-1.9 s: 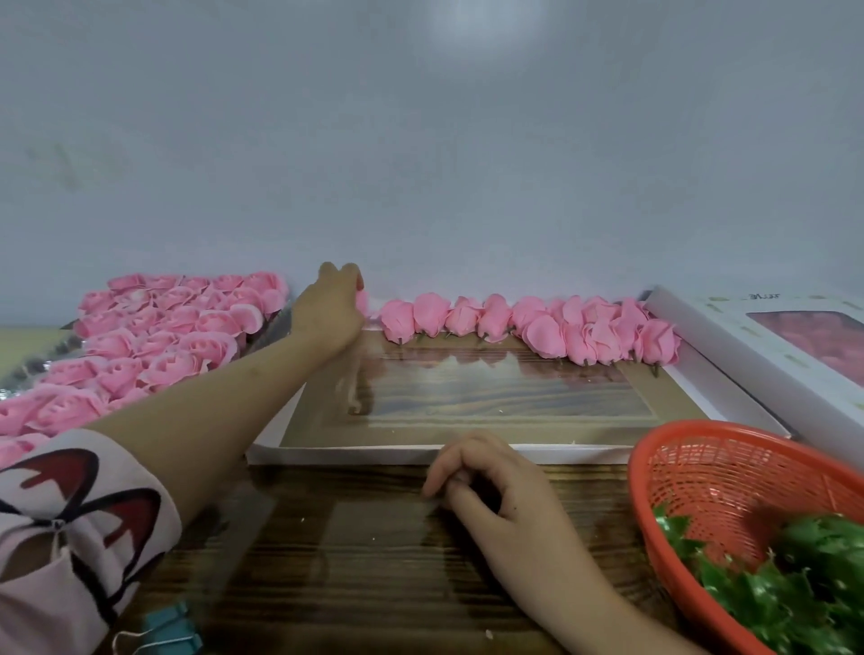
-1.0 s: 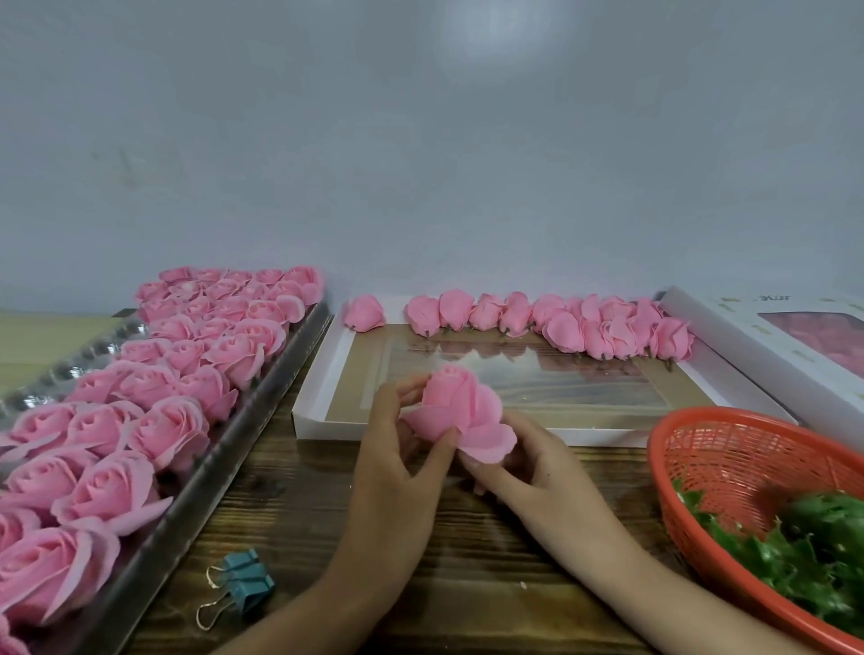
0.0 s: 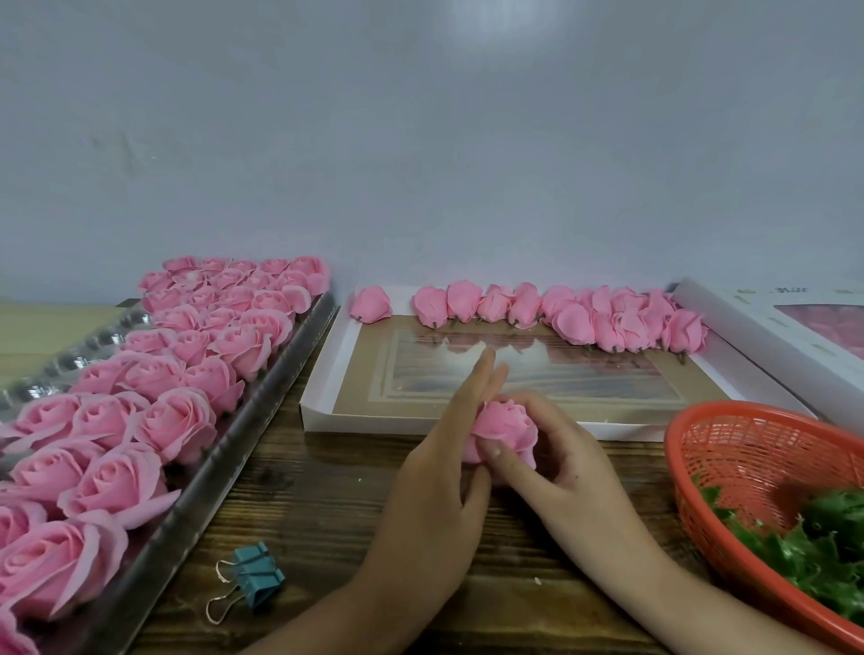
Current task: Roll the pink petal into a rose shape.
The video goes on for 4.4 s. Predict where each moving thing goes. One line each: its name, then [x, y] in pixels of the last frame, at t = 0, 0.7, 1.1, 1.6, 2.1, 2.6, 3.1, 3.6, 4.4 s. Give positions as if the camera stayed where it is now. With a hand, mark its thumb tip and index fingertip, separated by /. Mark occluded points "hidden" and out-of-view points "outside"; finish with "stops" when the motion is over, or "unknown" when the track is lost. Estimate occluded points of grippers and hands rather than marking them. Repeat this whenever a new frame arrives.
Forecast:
pink rose head: [501, 432] [495, 432] [480, 457] [466, 441] [461, 444] [462, 441] [484, 456] [480, 467] [482, 472]
left hand: [487, 459]/[498, 348] [516, 470]/[517, 415] [522, 473]/[517, 461] [511, 455]/[498, 457] [515, 459]/[516, 443] [516, 460]/[518, 470] [508, 481]/[534, 444] [529, 476]/[505, 488] [525, 492]/[509, 497]
right hand: [480, 442]/[473, 422] [488, 430]/[483, 415] [467, 465]/[455, 429] [500, 445]/[485, 400] [483, 466]/[484, 407] [468, 469]/[473, 444] [470, 464]/[497, 420] [471, 460]/[466, 452] [466, 465]/[454, 462]

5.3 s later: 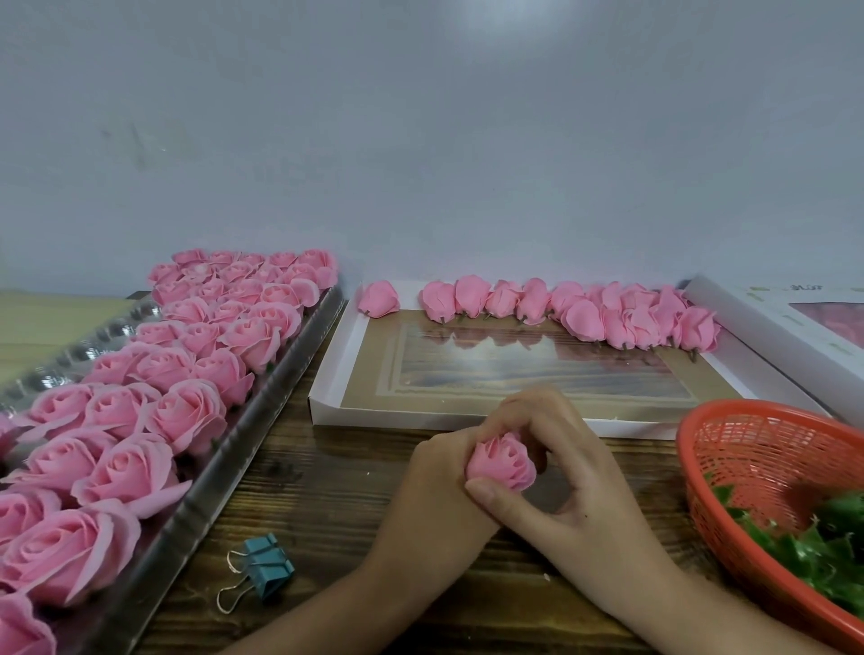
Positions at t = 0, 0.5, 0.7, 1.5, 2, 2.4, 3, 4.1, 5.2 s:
left hand: [531, 478]/[536, 492] [535, 488]/[527, 486] [518, 479]/[535, 469] [517, 468]/[512, 485] [527, 474]/[533, 492] [538, 484]/[524, 496] [544, 486]/[538, 483] [537, 485]/[530, 484] [533, 482]/[534, 491]
right hand: [465, 472]/[472, 449] [477, 459]/[467, 462] [473, 463]/[477, 444] [474, 458]/[472, 465] [473, 464]/[485, 446] [473, 466]/[480, 461] [480, 456]/[479, 463] [477, 462]/[475, 466] [474, 464]/[476, 469]

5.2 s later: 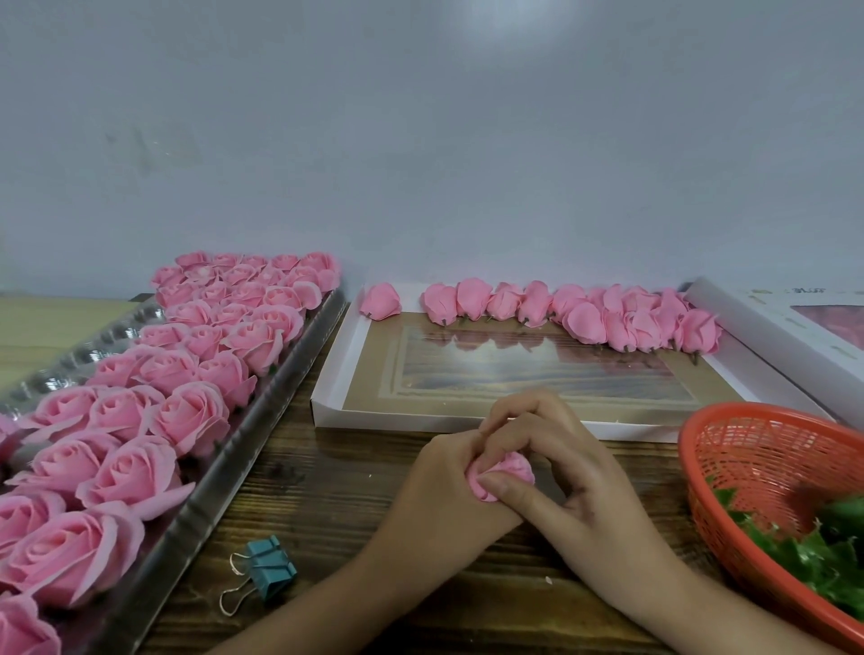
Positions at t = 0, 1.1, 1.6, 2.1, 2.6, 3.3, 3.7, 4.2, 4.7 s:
left hand: [535, 485]/[536, 494] [543, 482]/[542, 493] [542, 478]/[547, 491] [544, 475]/[544, 492] [540, 477]/[538, 492] [536, 478]/[552, 491] [543, 482]/[541, 494] [548, 488]/[533, 491] [551, 494]/[541, 494]

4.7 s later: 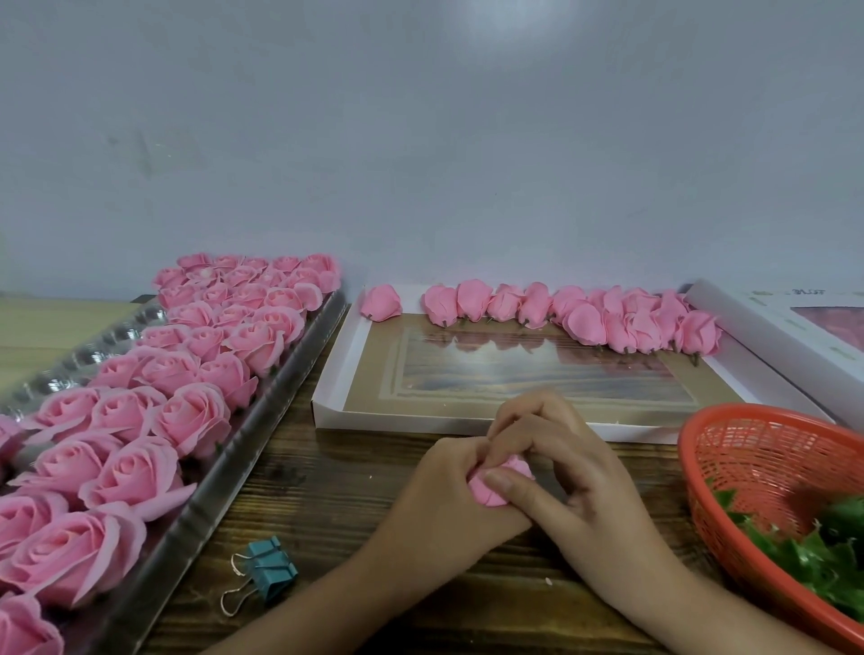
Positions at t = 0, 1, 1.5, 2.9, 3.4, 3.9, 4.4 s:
left hand: [551, 495]/[541, 495] [545, 496]/[539, 503] [539, 474]/[536, 493] [547, 492]/[543, 495] [548, 498]/[541, 501] [552, 495]/[546, 496] [551, 486]/[551, 494]

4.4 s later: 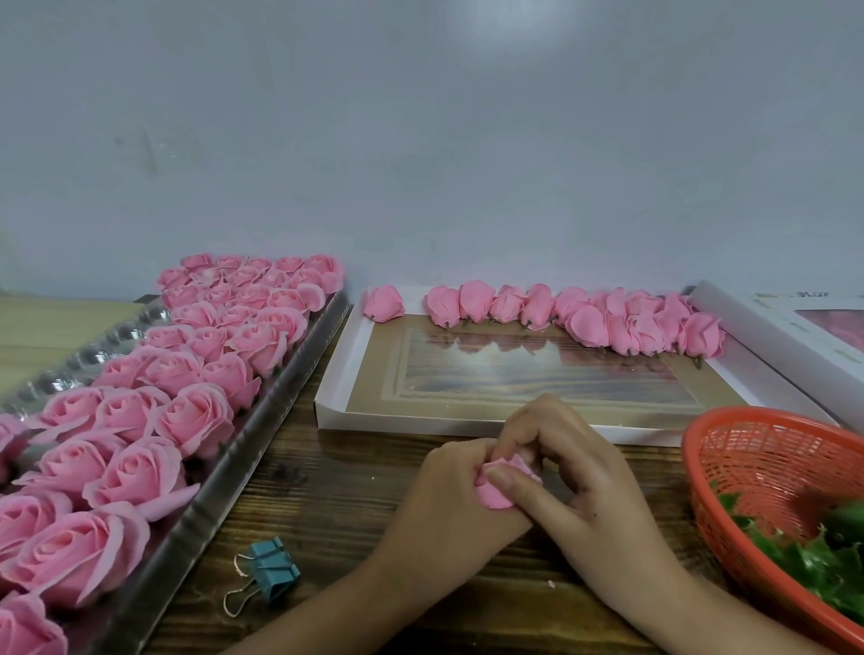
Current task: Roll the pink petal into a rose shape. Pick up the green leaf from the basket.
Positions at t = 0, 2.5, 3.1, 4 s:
pink rose head: [505, 481] [425, 426] [424, 430] [450, 460]
green leaf calyx: hidden hidden [742, 392] [498, 486]
left hand: [555, 488]/[555, 497] [460, 395]/[483, 447] [458, 394]/[489, 457] [488, 425]/[517, 453]
right hand: [485, 464]/[496, 472] [700, 602]/[713, 557] [693, 420]/[668, 385] [473, 508]/[444, 493]

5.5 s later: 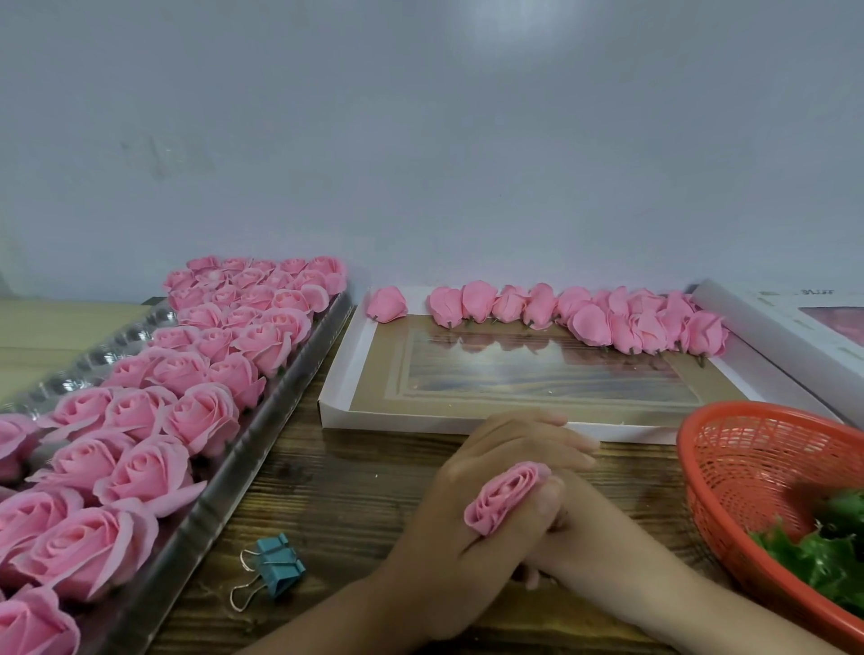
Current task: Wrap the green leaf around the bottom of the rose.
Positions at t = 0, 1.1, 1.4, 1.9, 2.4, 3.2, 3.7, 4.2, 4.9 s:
pink rose head: [506, 496] [483, 448] [487, 452] [485, 448] [471, 442] [485, 430] [491, 450] [480, 447] [494, 467]
green leaf calyx: hidden hidden hidden hidden [495, 485] [513, 473] [480, 483] hidden hidden
left hand: [574, 483]/[618, 476] [528, 430]/[540, 426] [526, 436]/[538, 433] [523, 431]/[541, 419] [514, 420]/[538, 439] [516, 411]/[525, 421] [544, 468]/[533, 442] [528, 452]/[522, 445] [540, 476]/[513, 485]
right hand: [488, 527]/[479, 539] [482, 480]/[458, 474] [483, 485]/[457, 469] [489, 486]/[464, 454] [470, 512]/[461, 462] [484, 479]/[471, 434] [485, 492]/[479, 443] [513, 489]/[479, 433] [516, 432]/[510, 465]

